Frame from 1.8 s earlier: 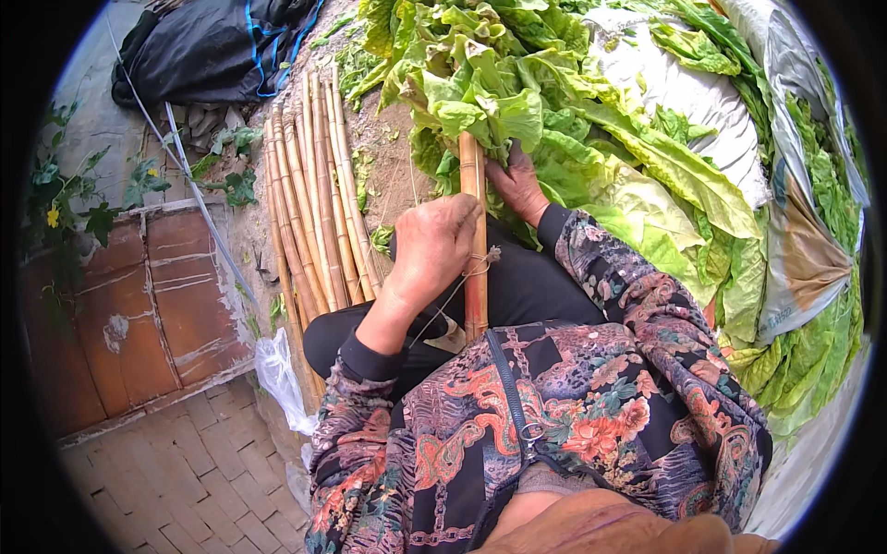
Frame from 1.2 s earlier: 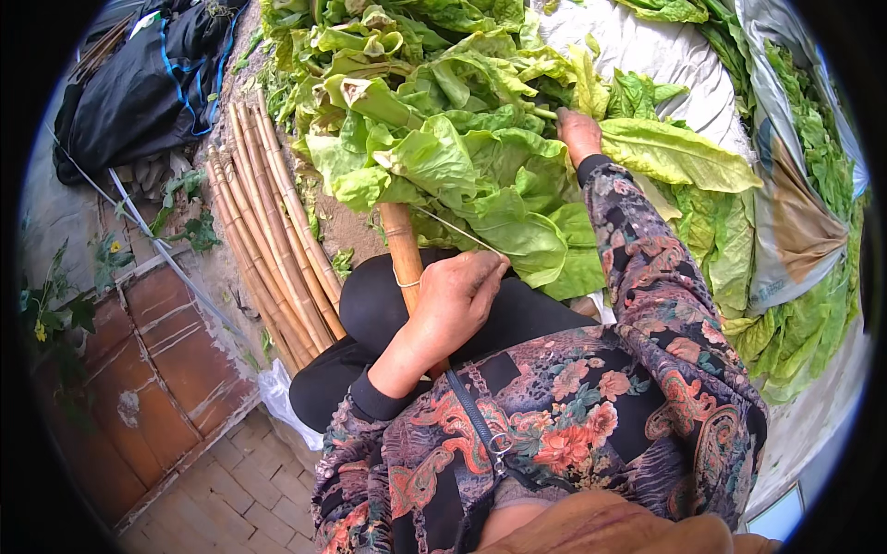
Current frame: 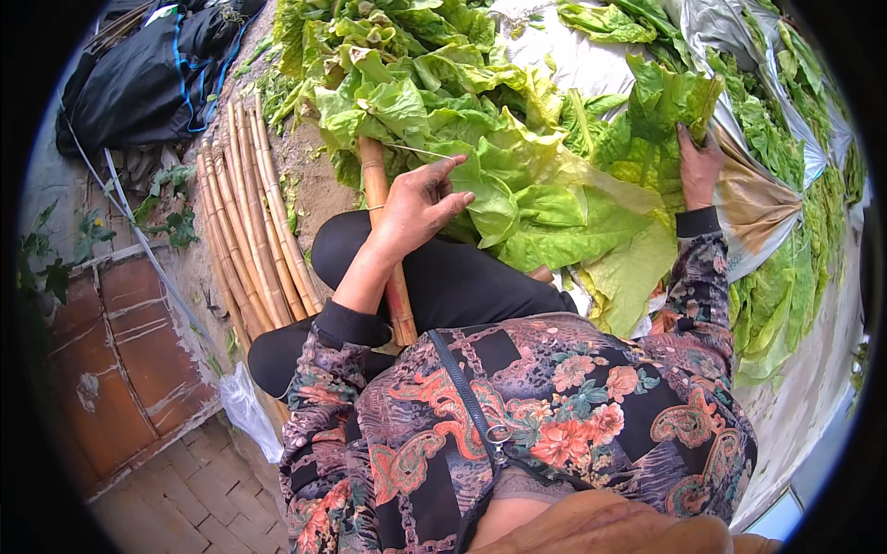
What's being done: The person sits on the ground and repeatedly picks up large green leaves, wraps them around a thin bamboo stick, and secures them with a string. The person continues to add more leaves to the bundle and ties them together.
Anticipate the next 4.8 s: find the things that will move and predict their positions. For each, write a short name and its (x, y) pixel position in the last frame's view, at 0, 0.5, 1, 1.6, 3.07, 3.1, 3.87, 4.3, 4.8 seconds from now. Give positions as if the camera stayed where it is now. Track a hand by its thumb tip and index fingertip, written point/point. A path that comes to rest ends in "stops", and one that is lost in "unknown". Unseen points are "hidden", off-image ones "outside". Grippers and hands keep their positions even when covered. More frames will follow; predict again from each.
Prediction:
bamboo stick with tied leaves: (367, 132) (360, 126) (344, 140) (334, 162) (402, 119) (401, 118) (388, 103) (411, 77) (385, 92)
thin string: (413, 151) (434, 89) (323, 333) (320, 376) (428, 262) (428, 262) (375, 97) (299, 192) (348, 251)
light green leaf bunch: (663, 132) (550, 132) (436, 207) (394, 214) (417, 169) (417, 169) hidden hidden hidden
left hand: (467, 201)/(461, 164) (503, 198)/(459, 123) (424, 144)/(423, 131) (398, 217)/(374, 174) (344, 143)/(348, 137) (345, 142)/(348, 137) (392, 146)/(399, 144) (223, 423)/(230, 424) (328, 461)/(337, 459)
right hand: (679, 126)/(686, 123) (534, 114)/(530, 106) (471, 171)/(445, 133) (468, 190)/(459, 169) (434, 173)/(420, 158) (434, 174)/(419, 158) (405, 129)/(397, 122) (417, 106)/(403, 101) (378, 146)/(388, 129)

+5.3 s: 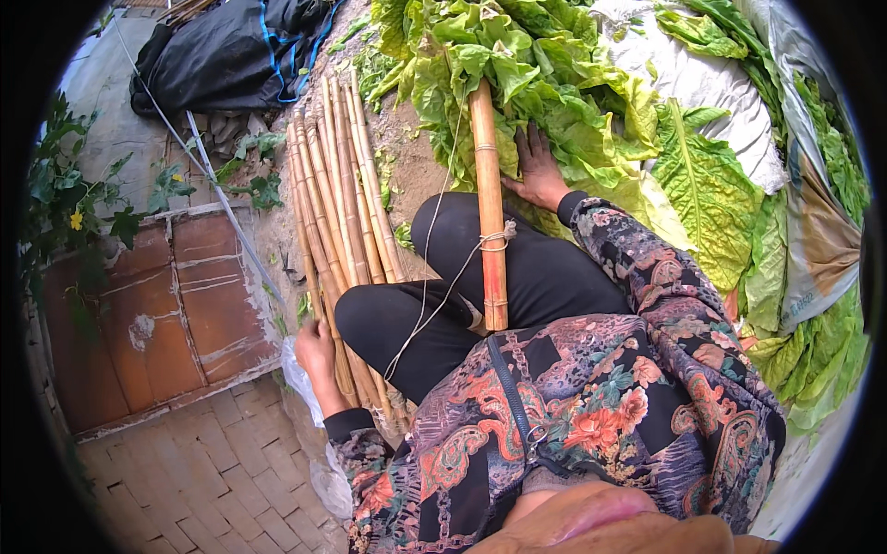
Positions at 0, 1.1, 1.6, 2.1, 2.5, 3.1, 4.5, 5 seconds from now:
bamboo stick with tied leaves: (478, 83) (447, 106) (455, 100) (460, 100) (463, 105) (454, 105) (446, 117) (461, 122)
thin string: (438, 208) (428, 200) (438, 183) (453, 128) (465, 173) (465, 146) (490, 109) (471, 240)
large yellow-green leaf: (700, 187) (694, 192) (777, 229) (586, 204) (589, 152) (588, 164) (523, 202) (531, 183)
small green leaf: hidden (685, 107) (685, 107) (685, 107) (700, 116) (725, 178) (512, 133) (466, 118)
left hand: (325, 329)/(321, 334) (476, 199)/(448, 164) (483, 189)/(460, 161) (497, 146)/(489, 138) (518, 196)/(502, 172) (514, 179)/(501, 157) (526, 164)/(512, 135) (440, 93)/(436, 88)
right hand: (502, 181)/(514, 131) (666, 189)/(687, 178) (808, 185)/(817, 175) (610, 232)/(604, 213) (672, 125)/(661, 98) (739, 212)/(743, 207) (545, 168)/(536, 136) (504, 117)/(485, 106)

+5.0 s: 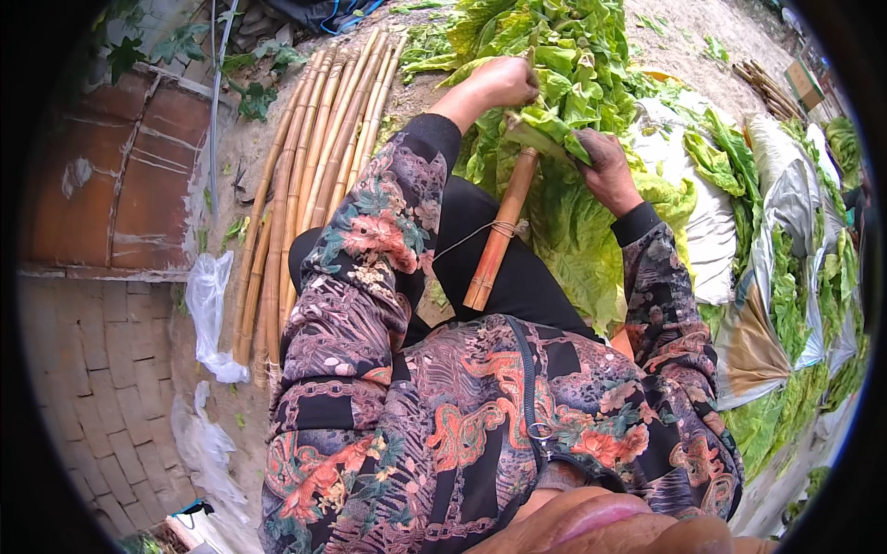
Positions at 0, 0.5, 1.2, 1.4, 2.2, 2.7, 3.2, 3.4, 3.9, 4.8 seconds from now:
bamboo stick with tied leaves: (534, 132) (530, 139) (515, 109) (497, 91) (440, 114) (524, 73) (502, 76) (505, 70) (470, 80) (503, 103)
thin string: (464, 240) (439, 275) (452, 191) (422, 173) (415, 265) (458, 152) (442, 145) (442, 137) (416, 152) (441, 216)
large yellow-green leaf: (596, 222) (604, 221) (578, 218) (597, 210) (555, 193) (582, 181) (565, 177) (563, 171) (545, 172) (605, 196)
white woven sack: (632, 392) (632, 392) (632, 392) (632, 392) (632, 392) (619, 356) (650, 391) (641, 380) hidden hidden
grey and brown sack wrap: (748, 349) (748, 349) (748, 349) (748, 349) (748, 349) (748, 349) (748, 349) (748, 349) (748, 349) (769, 359)
left hand: (536, 96)/(532, 90) (497, 162)/(493, 170) (488, 156)/(486, 143) (454, 137)/(462, 133) (409, 175)/(414, 177) (499, 102)/(501, 109) (475, 100)/(476, 104) (470, 97)/(472, 100) (436, 115)/(441, 122) (467, 157)/(465, 169)
right hand: (576, 152)/(568, 133) (521, 165)/(550, 142) (583, 299)/(596, 291) (550, 426)/(554, 411) (551, 463)/(546, 470) (573, 379)/(599, 362) (718, 385)/(725, 379) (682, 386)/(686, 377) outside (764, 372)/(766, 372)

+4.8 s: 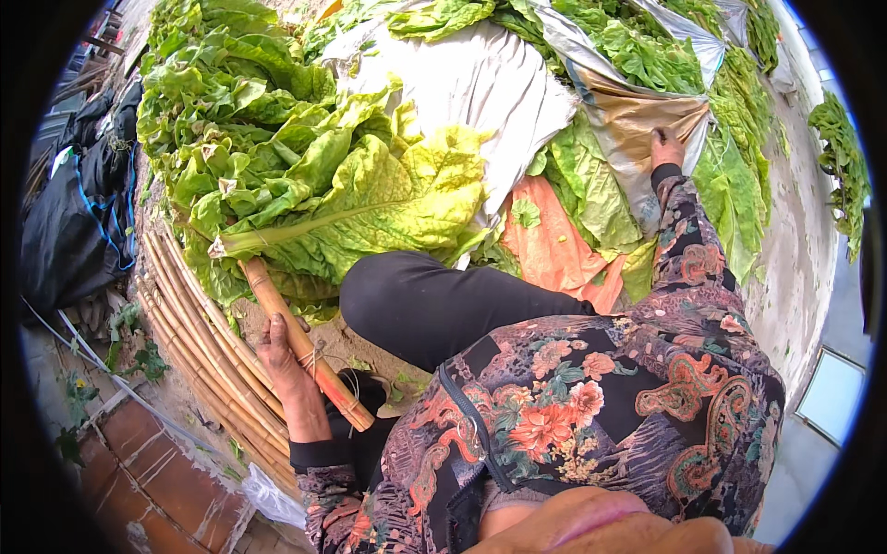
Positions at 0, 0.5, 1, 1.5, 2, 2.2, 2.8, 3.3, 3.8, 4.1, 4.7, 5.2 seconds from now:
bamboo stick with tied leaves: (249, 252) (247, 216) (247, 225) (255, 217) (267, 207) (273, 197) (262, 214) (257, 248) (237, 262) (230, 261) (231, 279) (237, 293)
thin string: (309, 360) (318, 312) (316, 314) (324, 302) (342, 276) (347, 259) (317, 259) (278, 248) (262, 254) (268, 246) (257, 279) (327, 466)
large yellow-green leaf: (374, 205) (385, 201) (384, 202) (384, 216) (380, 222) (382, 213) (369, 214) (361, 238) (349, 245) hidden hidden hidden
grey and brown sack wrap: (644, 127) (620, 125) (608, 146) (597, 146) (559, 126) (545, 202) (459, 274) (400, 159) stops
long green leaf: hidden hidden hidden hidden hidden hidden hidden (593, 207) (544, 221) (424, 247) (377, 327) (372, 334)
narrow green leaf: hidden hidden hidden hidden hidden hidden hidden hidden hidden hidden (490, 176) (497, 157)
left hand: (276, 316)/(285, 315) (282, 270)/(287, 271) (284, 269)/(289, 269) (292, 258)/(300, 259) (312, 239)/(321, 237) (315, 226)/(325, 223) (286, 244)/(289, 242) (301, 264)/(298, 267) (303, 261)/(299, 246) (328, 248)/(316, 214) (298, 288)/(299, 295) (297, 300)/(301, 285)
right hand: (653, 131)/(655, 128) (678, 89)/(690, 104) (647, 113)/(640, 107) (622, 132)/(615, 118) (572, 141)/(569, 139) (568, 202)/(567, 202) (501, 258)/(488, 245) (531, 234)/(535, 191) (543, 204)/(542, 178) (440, 240)/(418, 213) (384, 260)/(370, 259) (491, 112)/(468, 68)

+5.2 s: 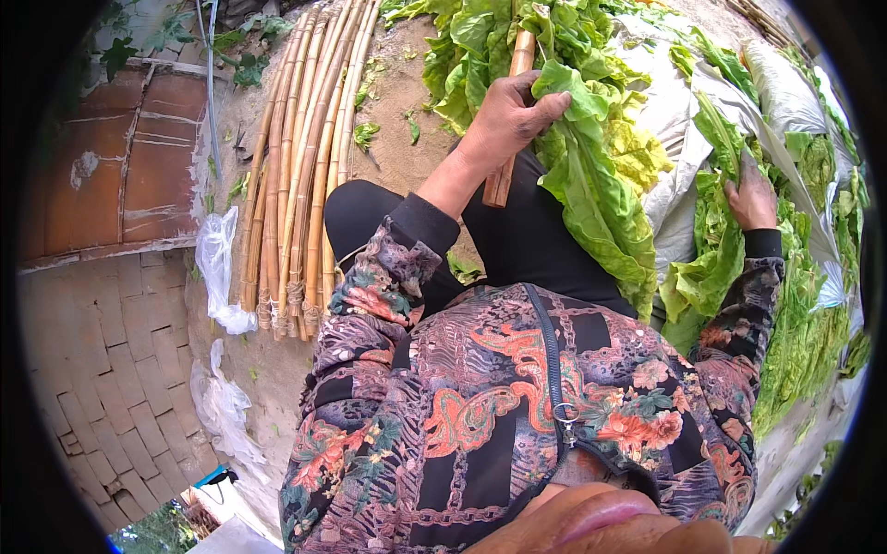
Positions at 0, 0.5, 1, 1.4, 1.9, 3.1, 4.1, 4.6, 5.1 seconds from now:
bamboo stick with tied leaves: (527, 39) (538, 28) (561, 46) (573, 54) (589, 62) (536, 54) (547, 65) (556, 63) (555, 66)
thin string: (349, 256) (513, 59) (491, 215) (584, 74) (568, 79) (512, 125) (360, 276) (351, 292) (494, 199)
long green leaf: (596, 187) (606, 169) (593, 158) hidden hidden hidden hidden hidden hidden
narrow green leaf: (718, 208) (633, 205) (617, 191) hidden hidden hidden hidden hidden hidden
veined yellow-green leaf: hidden hidden hidden (696, 155) (695, 242) (593, 160) (591, 206) (593, 174) (601, 141)
broad green leaf: hidden hidden hidden hidden (769, 313) (705, 317) (657, 181) (603, 171) (593, 133)
left hand: (569, 98)/(569, 100) (500, 84)/(496, 83) (492, 36)/(489, 40) (596, 101)/(593, 91) (570, 119)/(579, 99) (575, 87)/(554, 90) (577, 134)/(590, 93) (602, 142)/(606, 119) (512, 70)/(504, 75)
right hand: (733, 182)/(747, 144) (623, 154)/(615, 125) (551, 112)/(541, 109) (565, 109)/(553, 94) (718, 178)/(716, 176) (720, 327)/(726, 312) (682, 206)/(679, 190) (590, 181)/(603, 133) (583, 92)/(583, 69)

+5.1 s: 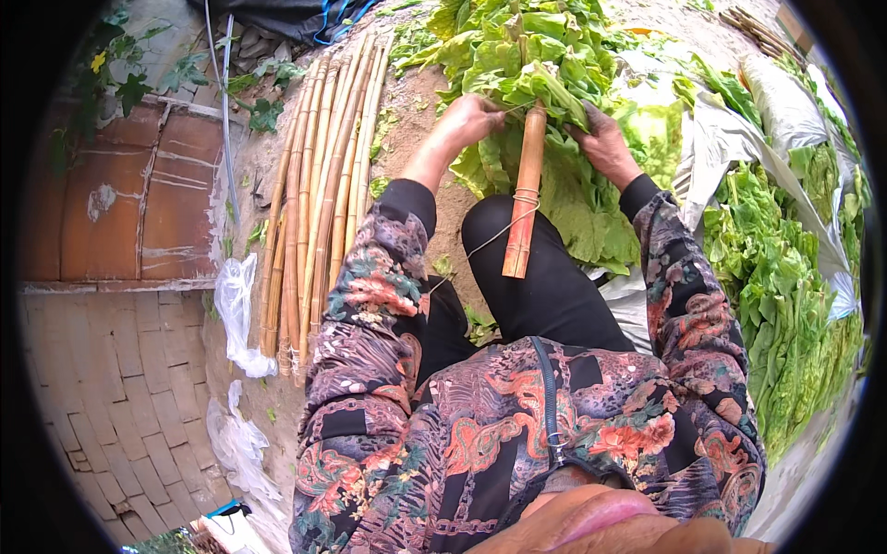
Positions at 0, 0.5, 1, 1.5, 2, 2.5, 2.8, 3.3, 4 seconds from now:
bamboo stick with tied leaves: (536, 105) (535, 113) (521, 107) (509, 103) (506, 104) (508, 102) (517, 99) (523, 95) (542, 115)
thin string: (492, 240) (474, 169) (532, 122) (523, 117) (518, 115) (531, 118) (370, 271) (370, 288) (453, 251)
crinkled green leaf: hidden hidden (793, 333) (790, 328) (781, 289) (804, 254) (626, 185) (578, 157) (562, 131)
left hand: (500, 114)/(494, 119) (455, 126)/(467, 137) (551, 144)/(546, 146) (537, 133)/(533, 133) (536, 132)/(530, 134) (567, 166)/(545, 136) (585, 168)/(558, 131) (581, 143)/(575, 121) (492, 174)/(491, 175)
right hand: (568, 127)/(566, 105) (764, 252)/(777, 244) (810, 303)/(821, 292) (799, 306)/(813, 297) (777, 302)/(789, 287) (799, 284)/(811, 279) (653, 177)/(663, 169) (581, 191)/(590, 165) (540, 161)/(532, 155)

